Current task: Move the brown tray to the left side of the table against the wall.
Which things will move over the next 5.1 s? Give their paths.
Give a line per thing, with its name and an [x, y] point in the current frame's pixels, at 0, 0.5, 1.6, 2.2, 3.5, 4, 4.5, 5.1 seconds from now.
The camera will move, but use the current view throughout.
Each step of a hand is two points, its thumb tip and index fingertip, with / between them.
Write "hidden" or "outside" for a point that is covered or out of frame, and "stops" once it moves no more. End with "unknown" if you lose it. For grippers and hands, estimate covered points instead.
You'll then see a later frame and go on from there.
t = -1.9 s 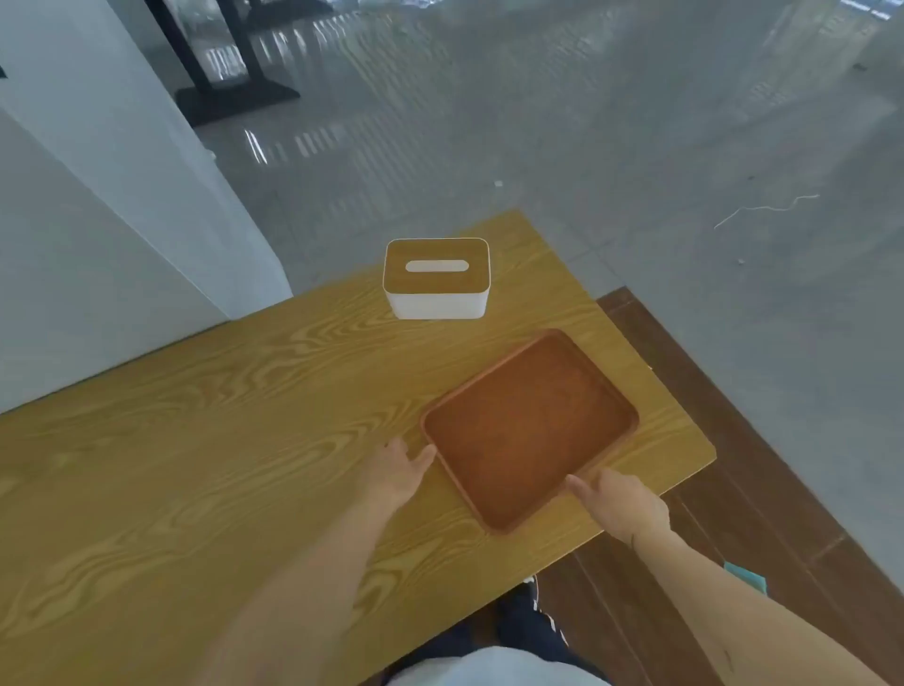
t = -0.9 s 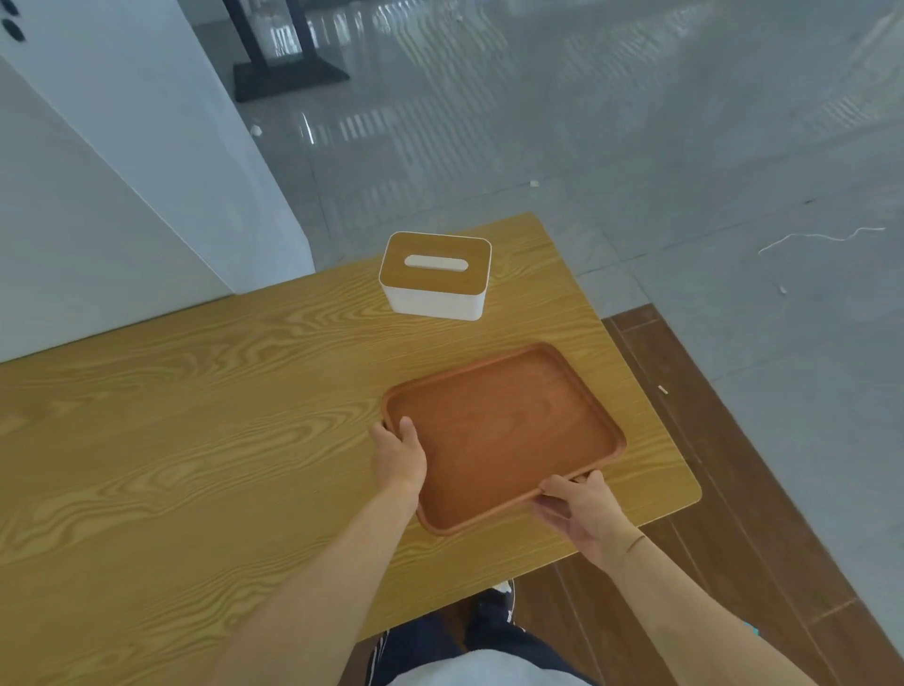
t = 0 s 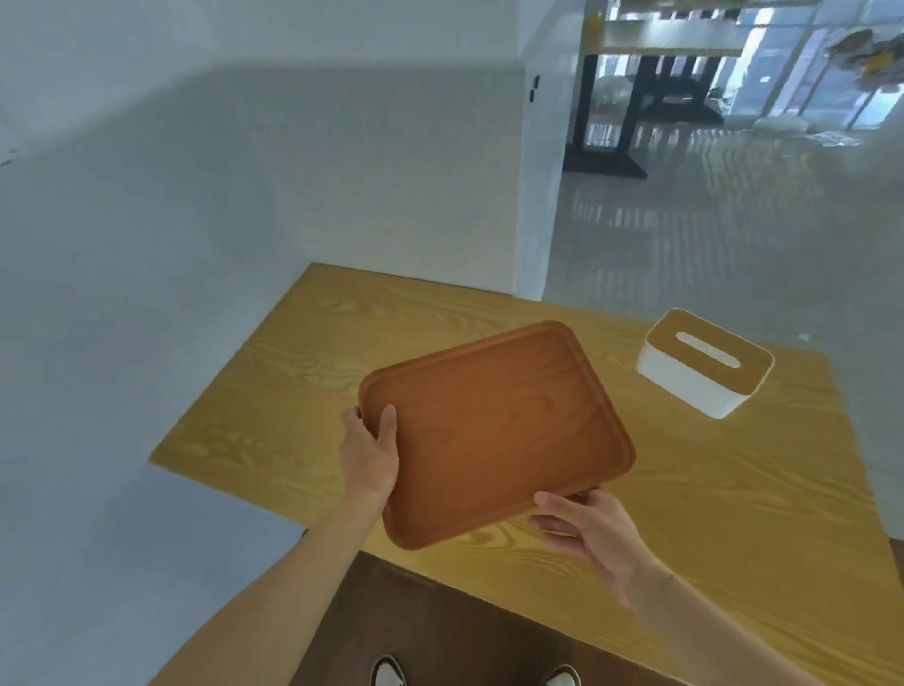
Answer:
brown rectangular tray: [494, 431] [343, 427] [418, 340] [440, 332] [445, 329] [448, 331] [460, 321] [459, 319]
left hand: [382, 404]/[363, 409] [243, 410]/[235, 412] [356, 310]/[340, 310] [401, 312]/[389, 302] [393, 335]/[384, 315] [391, 362]/[382, 323] [402, 350]/[393, 313] [403, 351]/[395, 310]
right hand: [529, 498]/[535, 486] [372, 484]/[386, 478] [425, 378]/[435, 383] [436, 359]/[442, 367] [462, 375]/[470, 387] [470, 377]/[522, 363] [481, 366]/[531, 351] [479, 368]/[528, 338]

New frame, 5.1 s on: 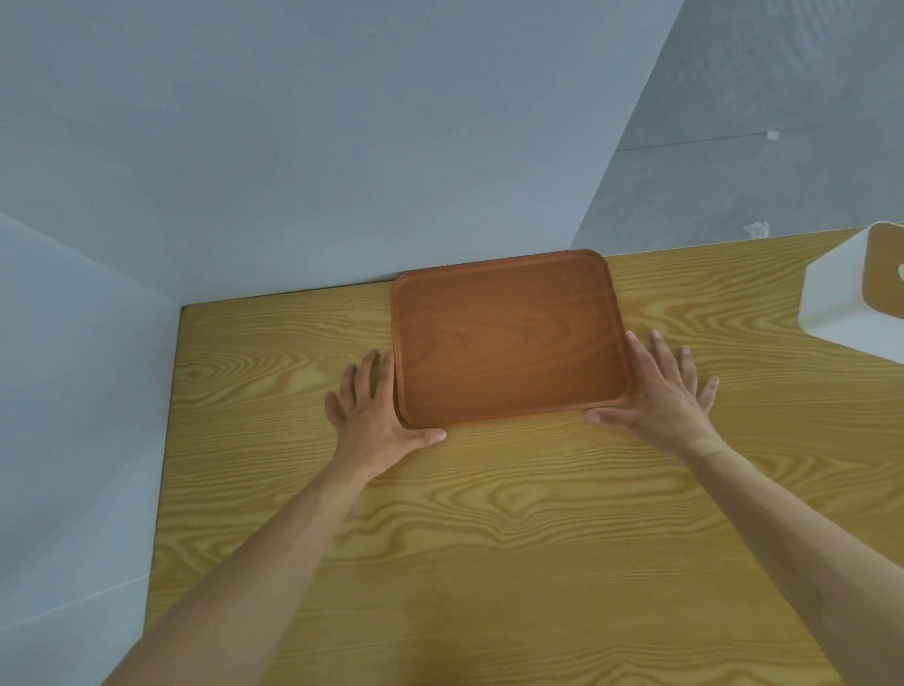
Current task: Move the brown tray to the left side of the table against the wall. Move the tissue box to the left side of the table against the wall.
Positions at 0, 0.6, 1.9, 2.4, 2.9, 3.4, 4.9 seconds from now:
brown rectangular tray: [510, 338] [495, 339] stops
white tissue box with wooden lid: [864, 290] [864, 290] [864, 290] [864, 290] [864, 290] [864, 290] [885, 306]
left hand: [449, 434]/[386, 353] [423, 433]/[371, 354] [514, 428]/[493, 387] outside outside outside [901, 352]/outside
right hand: [585, 416]/[632, 332] [568, 415]/[611, 333] [690, 460]/[690, 444] outside outside outside outside

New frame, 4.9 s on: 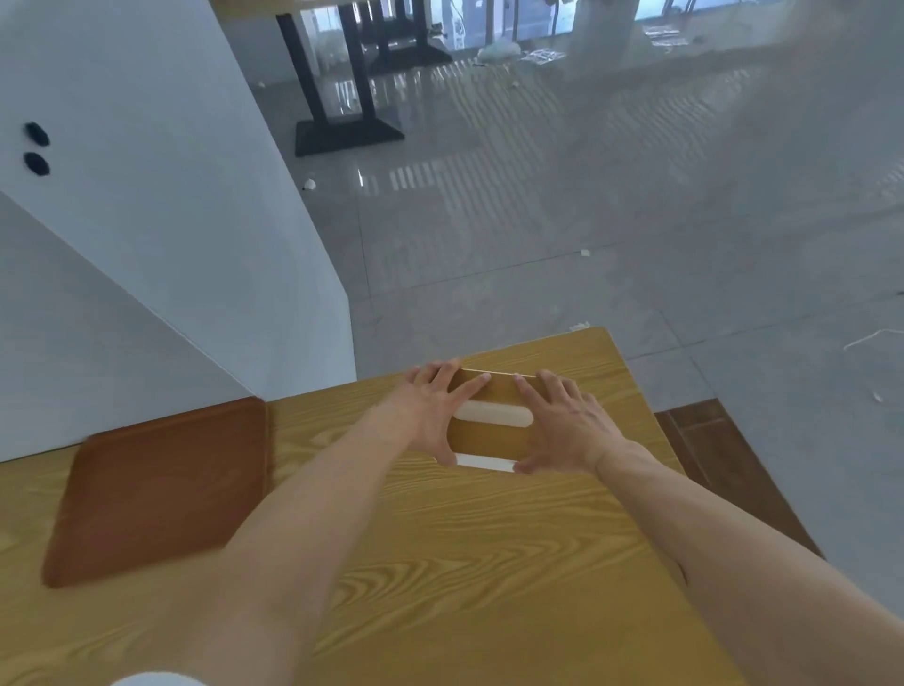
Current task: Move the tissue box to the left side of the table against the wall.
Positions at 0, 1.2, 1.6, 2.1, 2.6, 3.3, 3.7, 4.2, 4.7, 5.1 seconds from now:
white tissue box with wooden lid: [490, 420] outside outside outside outside outside outside outside outside outside
left hand: [455, 465]/[484, 371] outside outside outside outside outside outside outside outside outside
right hand: [517, 472]/[517, 374] outside outside outside outside outside outside outside outside outside

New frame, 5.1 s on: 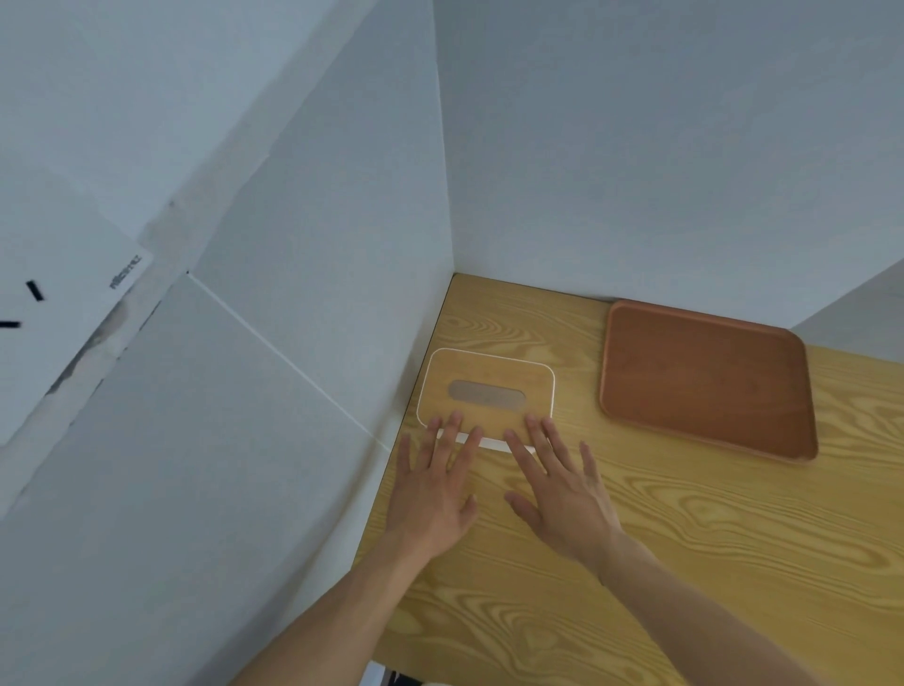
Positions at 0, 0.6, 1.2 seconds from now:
white tissue box with wooden lid: [486, 399] [484, 333] [489, 294]
left hand: [471, 497]/[472, 426] [474, 405]/[475, 347] [473, 358]/[480, 308]
right hand: [507, 490]/[513, 430] [502, 404]/[505, 353] [503, 358]/[506, 311]

